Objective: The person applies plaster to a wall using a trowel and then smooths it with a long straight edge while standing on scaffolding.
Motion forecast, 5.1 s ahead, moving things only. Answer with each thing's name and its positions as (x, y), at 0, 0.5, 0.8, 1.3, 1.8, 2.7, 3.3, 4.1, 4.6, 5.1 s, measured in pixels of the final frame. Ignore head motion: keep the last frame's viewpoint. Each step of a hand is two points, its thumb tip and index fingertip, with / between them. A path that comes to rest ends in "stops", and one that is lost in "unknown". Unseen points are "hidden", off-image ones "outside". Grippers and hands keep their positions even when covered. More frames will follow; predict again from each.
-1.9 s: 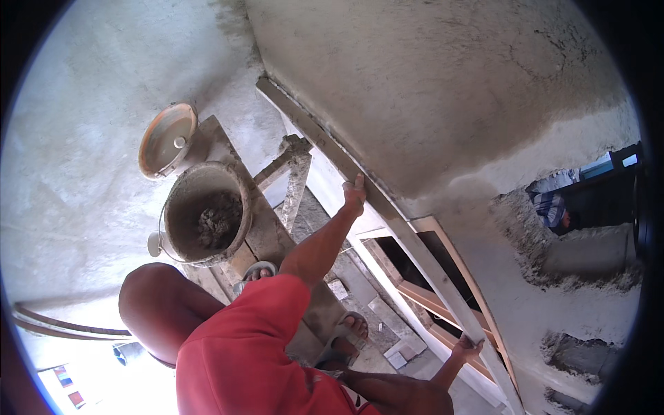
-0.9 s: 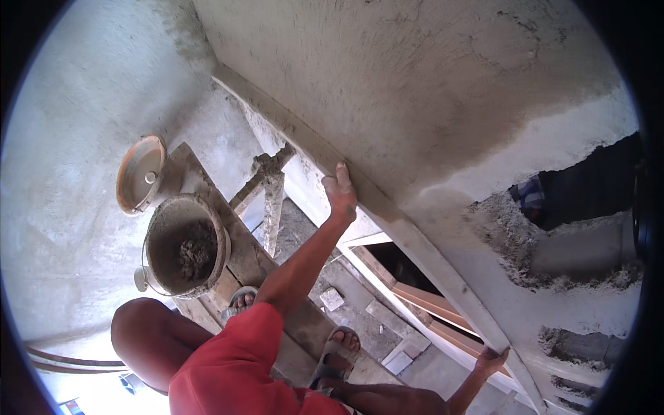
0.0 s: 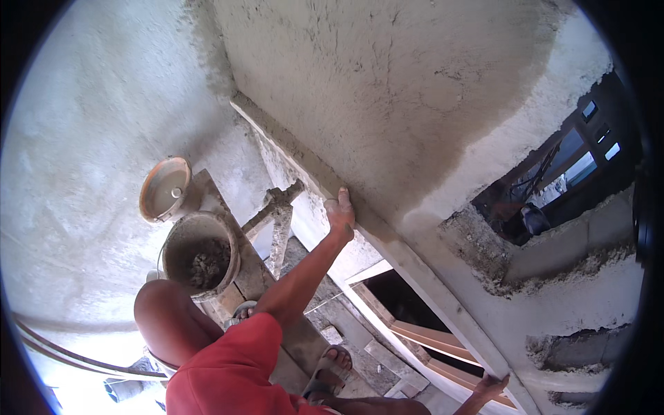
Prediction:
long straight edge: (427, 283) (432, 278) (416, 284) (446, 263) (420, 274) (458, 320) (461, 270) (479, 271) (465, 274) (516, 272)
left hand: (341, 187)/(343, 194) (346, 183)/(346, 186) (342, 199)/(337, 208) (360, 151)/(352, 164) (340, 182)/(342, 186) (334, 182)/(324, 170) (363, 159)/(356, 161) (385, 104)/(368, 129) (373, 127)/(364, 146) (410, 57)/(390, 82)
right hand: (510, 376)/(507, 367) (515, 377)/(513, 368) (500, 370)/(497, 360) (521, 372)/(520, 368) (506, 373)/(507, 371) (511, 380)/(509, 370) (530, 396)/(544, 390) (566, 398)/(561, 391) (546, 396)/(549, 389) (564, 404)/(570, 396)

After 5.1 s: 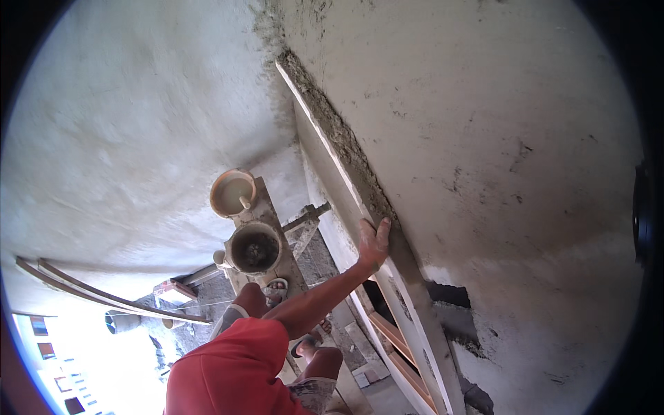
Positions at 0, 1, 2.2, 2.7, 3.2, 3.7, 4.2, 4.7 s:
long straight edge: (418, 311) (381, 304) (398, 299) (417, 300) (438, 304) (441, 329) (380, 329) (361, 321)
left hand: (381, 220)/(371, 222) (351, 244)/(350, 250) (364, 216)/(359, 226) (381, 200)/(372, 210) (409, 185)/(392, 196) (422, 218)/(406, 215) (341, 258)/(342, 254) (324, 261)/(326, 260)
right hand: outside/(459, 414) outside/(447, 414) outside outside outside outside outside (410, 411)/(411, 406)

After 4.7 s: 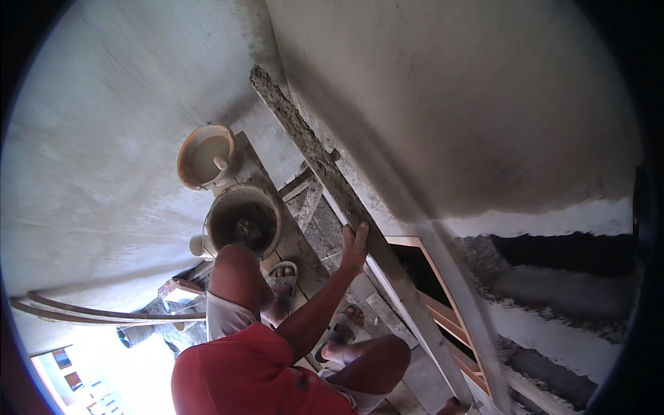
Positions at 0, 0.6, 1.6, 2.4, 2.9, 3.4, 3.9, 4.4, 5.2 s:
long straight edge: (408, 301) (386, 314) (367, 283) (370, 280) (363, 283) (366, 284) (361, 274) (358, 275) (364, 289)
wooden-handled trowel: (220, 164) (220, 164) (220, 164) (216, 162) (213, 149) (368, 254) (379, 290) (341, 237) (311, 212)
left hand: (355, 223)/(356, 222) (327, 217)/(333, 216) (343, 236)/(343, 237) (352, 244)/(348, 243) (346, 240)/(344, 243) (345, 240)/(343, 236) (332, 236)/(339, 233) (327, 238)/(340, 235) (333, 236)/(344, 233)
right hand: (465, 397)/(465, 391) (427, 378)/(427, 372) (417, 357)/(422, 358) (216, 170)/(211, 158) (222, 152)/(222, 144) (373, 268)/(367, 258) (372, 315)/(378, 309) (340, 264)/(343, 258) (323, 254)/(325, 238)

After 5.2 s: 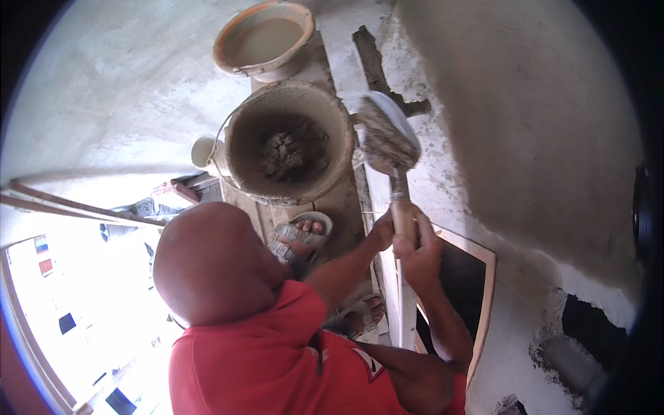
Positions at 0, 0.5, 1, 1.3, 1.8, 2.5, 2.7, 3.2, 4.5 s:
wooden-handled trowel: (394, 166) (414, 200) (387, 147) (391, 130) (355, 148) (387, 130) (378, 105) (386, 90) (363, 76)
right hand: (397, 234)/(406, 213) (399, 243)/(403, 231) (379, 166)/(378, 167) (385, 152)/(384, 153) (367, 205)/(375, 187) (385, 153)/(382, 155) (373, 115)/(371, 119) (388, 114)/(384, 113) (357, 80)/(353, 84)

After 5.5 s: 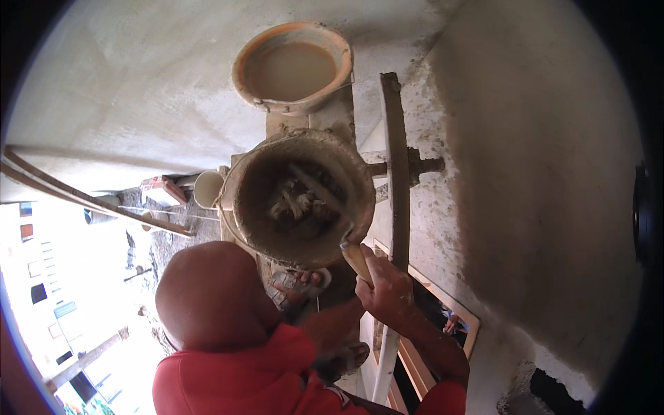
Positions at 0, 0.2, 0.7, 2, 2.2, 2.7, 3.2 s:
long straight edge: (390, 340) (390, 325) (389, 329) stops
wooden-handled trowel: (337, 223) (411, 189) (382, 106) (311, 82) (326, 79) stops
left hand: (391, 270)/(400, 266) (390, 271)/(397, 268) (389, 275)/(396, 272) (385, 263)/(394, 263) (386, 264)/(396, 264) (385, 259)/(395, 260) (388, 252)/(393, 252)
right hand: (361, 279)/(370, 262) (398, 240)/(397, 227) (373, 114)/(369, 117) (327, 110)/(318, 106) (364, 114)/(359, 108) (392, 384)/(387, 383) (385, 407)/(385, 400)

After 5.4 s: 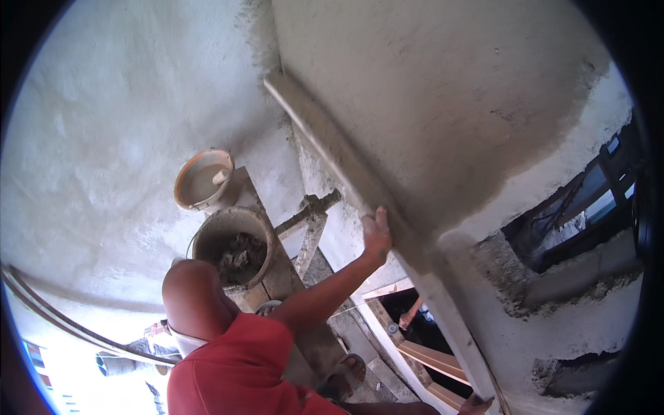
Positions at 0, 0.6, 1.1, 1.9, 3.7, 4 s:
long straight edge: (436, 299) (421, 295) (454, 288) (464, 345) (478, 260) (506, 239)
left hand: (381, 206)/(381, 216) (357, 217)/(361, 227) (387, 168)/(381, 177) (367, 173)/(363, 169) (403, 127)/(395, 141) (425, 79)/(415, 96)
right hand: (483, 392)/(490, 397) (460, 380)/(473, 381) (495, 389)/(499, 389) (492, 406)/(490, 393) (514, 405)/(521, 409) (516, 408)/(524, 412)

